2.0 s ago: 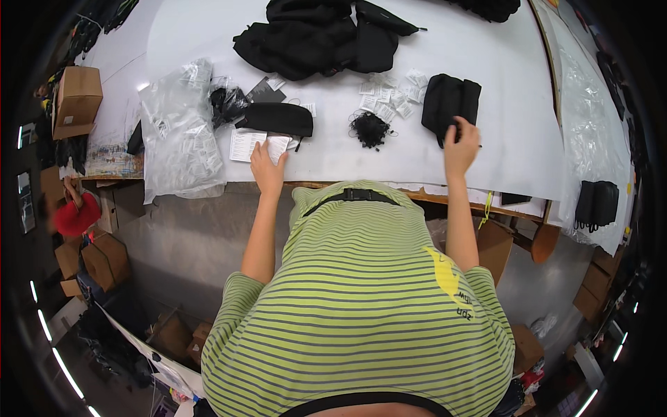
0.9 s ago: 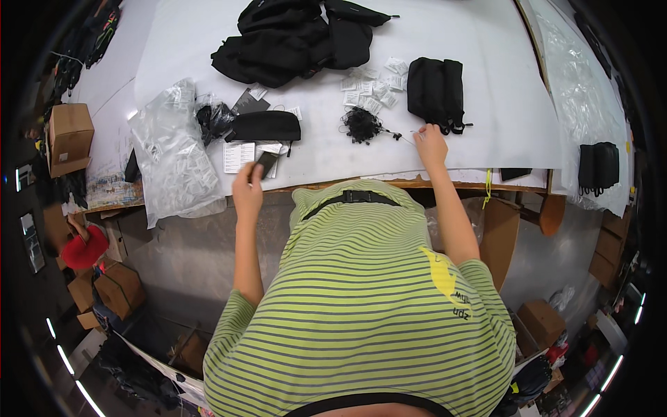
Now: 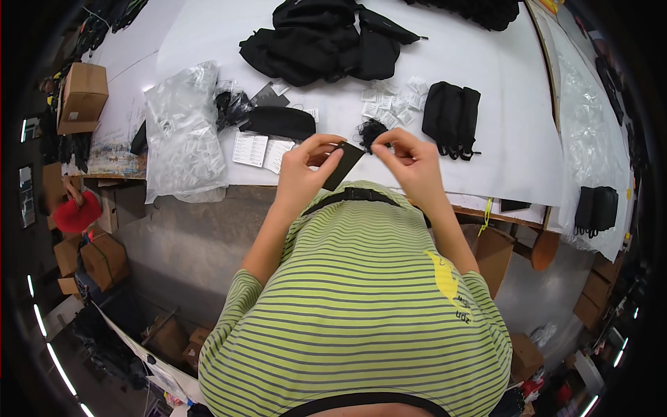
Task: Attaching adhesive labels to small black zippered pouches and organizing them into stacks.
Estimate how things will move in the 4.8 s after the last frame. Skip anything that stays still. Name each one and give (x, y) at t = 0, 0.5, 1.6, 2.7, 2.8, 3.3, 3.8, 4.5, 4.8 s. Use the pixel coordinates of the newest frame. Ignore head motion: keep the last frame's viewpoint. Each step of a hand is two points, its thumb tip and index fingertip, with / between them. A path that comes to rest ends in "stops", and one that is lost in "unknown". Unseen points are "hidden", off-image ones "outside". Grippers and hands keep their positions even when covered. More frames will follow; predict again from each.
black zippered pouch: (280, 122) (280, 122) (289, 126) (317, 143) (317, 146) hidden hidden hidden hidden
black and white hang tag: (344, 167) (343, 175) (339, 164) (322, 170) (320, 162) (331, 157) (317, 160) stops
thin tag string: (363, 147) (347, 146) hidden (343, 161) (337, 160) (327, 171) (321, 169) stops
left hand: (339, 155)/(339, 143) (343, 158)/(340, 145) (254, 135)/(246, 132) (307, 157)/(307, 155) (300, 153)/(301, 152) (319, 168)/(319, 167) (314, 173)/(316, 175) (317, 183)/(316, 185) (320, 179)/(319, 175)
right hand: (380, 147)/(383, 147) (351, 153)/(357, 149) (359, 143)/(356, 145) (338, 167)/(341, 163) (344, 165)/(348, 159) (339, 164)/(342, 152) (326, 170)/(327, 159) (320, 178)/(320, 164) (322, 178)/(324, 166)

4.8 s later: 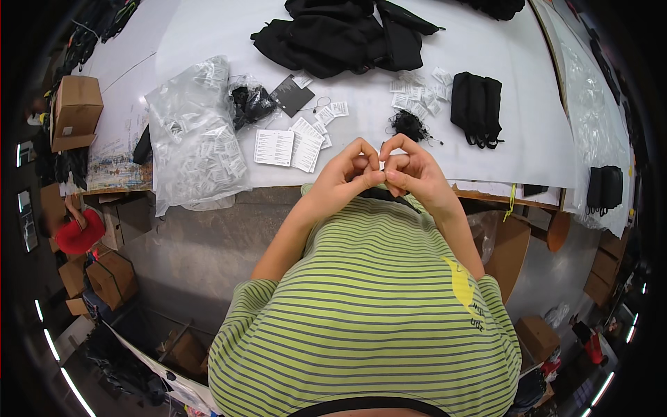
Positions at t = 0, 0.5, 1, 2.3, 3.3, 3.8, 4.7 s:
black zippered pouch: hidden (366, 165) (367, 203) (347, 184) (339, 179) (347, 179) (320, 187)
black and white hang tag: (381, 151) (385, 149) (392, 164) (408, 159) (406, 163) (412, 157) (371, 202)
thin tag string: (381, 167) (392, 170) (403, 188) (404, 177) (422, 165) (423, 172) hidden
left hand: (380, 174)/(375, 170) (373, 149)/(373, 144) (362, 196)/(381, 176) (332, 184)/(328, 170) (325, 184)/(323, 174) (328, 182)/(326, 173) (304, 198)/(306, 192)
right hand: (387, 174)/(383, 160) (404, 168)/(399, 152) (421, 179)/(412, 153) (435, 168)/(423, 147) (435, 169)/(428, 153) (437, 166)/(430, 154) (366, 224)/(349, 203)

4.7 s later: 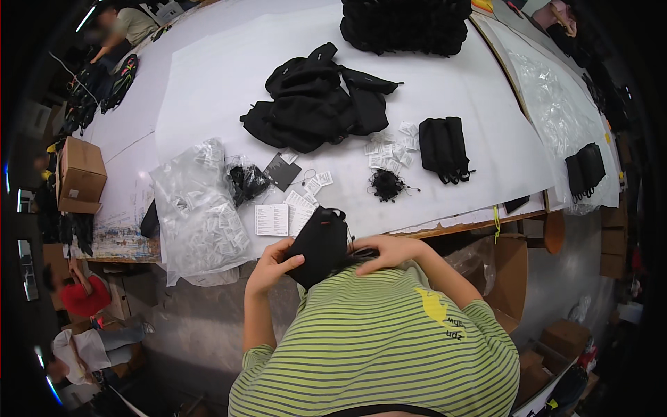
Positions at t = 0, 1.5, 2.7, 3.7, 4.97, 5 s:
black zippered pouch: (317, 247) (377, 202) (377, 195) (341, 177) (325, 174) (331, 175)
black and white hang tag: (363, 253) (399, 169) hidden hidden hidden hidden
small white sachet: hidden (331, 175) (312, 147) hidden hidden hidden
left hand: (304, 259)/(305, 253) (376, 224)/(370, 214) (304, 156)/(303, 156) (342, 170)/(336, 161) (318, 163)/(326, 159) (320, 164)/(327, 159)
right hand: (361, 273)/(344, 258) (410, 166)/(416, 173) (393, 208)/(404, 200) (394, 170)/(394, 175) (370, 204)/(368, 185) (370, 206)/(363, 185)

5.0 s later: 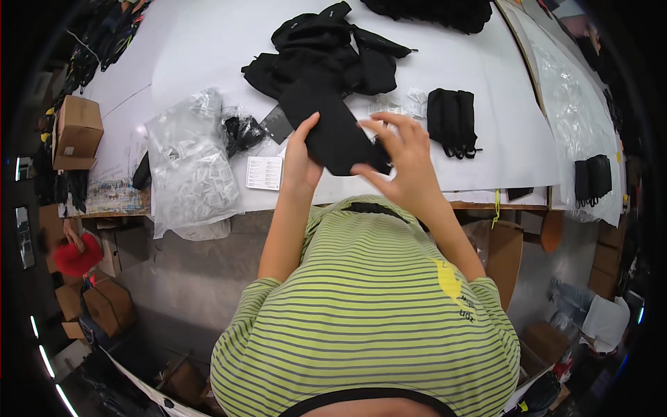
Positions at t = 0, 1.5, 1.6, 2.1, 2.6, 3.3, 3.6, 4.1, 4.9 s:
black zippered pouch: (327, 126) (480, 117) stops
black and white hang tag: (264, 173) (264, 173) (268, 167) (264, 171) (272, 165) (380, 166) (389, 171) (403, 168) (418, 164)
thin tag string: hidden hidden hidden (419, 160) (414, 160) (384, 145) (386, 148) (397, 148) hidden
left hand: (317, 115)/(326, 112) (280, 179)/(267, 168) (278, 176)/(269, 166) (263, 166)/(256, 166) (271, 167)/(265, 161) (366, 160)/(364, 141) (376, 166)/(375, 147) (388, 165)/(388, 147) (365, 123)/(365, 122)
right hand: (366, 164)/(360, 140) (467, 132)/(471, 124) (438, 143)/(440, 136) (435, 169)/(437, 168) (420, 161)/(425, 159) (394, 154)/(394, 153) (390, 156)/(394, 154) (401, 154)/(406, 153) (398, 139)/(396, 148)

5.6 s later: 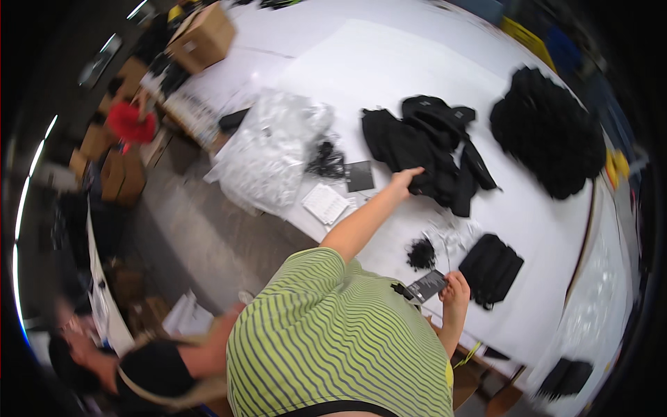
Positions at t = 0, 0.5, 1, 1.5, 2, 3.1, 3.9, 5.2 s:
black zippered pouch: (429, 183) (428, 192) (393, 231) (393, 233) (393, 244) (382, 265) (386, 267) (405, 264)
black and white hang tag: (426, 287) (426, 277) (440, 284) (439, 286) hidden hidden hidden hidden
thin tag string: hidden hidden (459, 274) (432, 270) (402, 264) (430, 281) (433, 275) (441, 271)
left hand: (422, 169)/(421, 169) (402, 197)/(406, 185) (418, 246)/(427, 232) (429, 244)/(432, 238) (395, 264)/(396, 257) (424, 286)/(423, 284) (430, 281)/(426, 282) (438, 279)/(434, 274)
right hand: (450, 276)/(445, 279) (446, 265)/(441, 267) (461, 282)/(455, 284) (454, 284)/(451, 284) (408, 271)/(409, 268) (434, 279)/(436, 275) (437, 273)/(441, 270) (443, 273)/(448, 268)

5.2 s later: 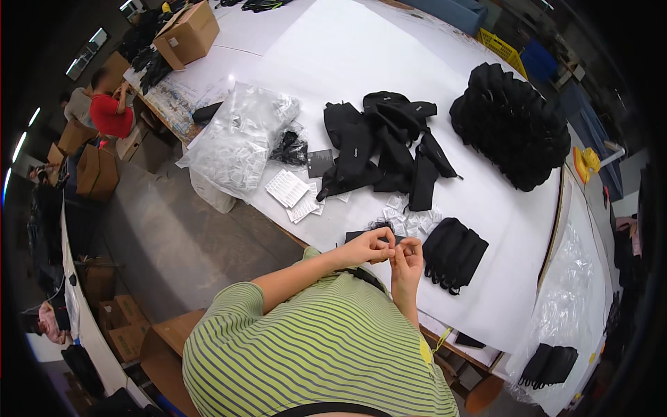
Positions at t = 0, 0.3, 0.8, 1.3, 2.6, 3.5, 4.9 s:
black zippered pouch: (360, 239) (377, 236) (390, 218) (360, 260) (378, 262) (373, 259) (392, 273)
black and white hang tag: hidden (396, 226) (397, 239) hidden (414, 271) (471, 262) hidden
thin tag string: (396, 245) (393, 246) (387, 247) (381, 248) hidden (427, 262) hidden
small white sachet: hidden hidden hidden hidden hidden (412, 219) (398, 214)
left hand: (393, 253)/(390, 249) (390, 246)/(386, 228) (371, 225)/(370, 219) (368, 252)/(369, 245) (361, 257)/(362, 249) (356, 259)/(353, 248) (394, 218)/(396, 215)
right hand: (398, 246)/(403, 241) (400, 231)/(405, 225) (420, 232)/(420, 228) (390, 258)/(394, 251) (403, 268)/(401, 253) (477, 259)/(471, 257) (391, 288)/(405, 291)

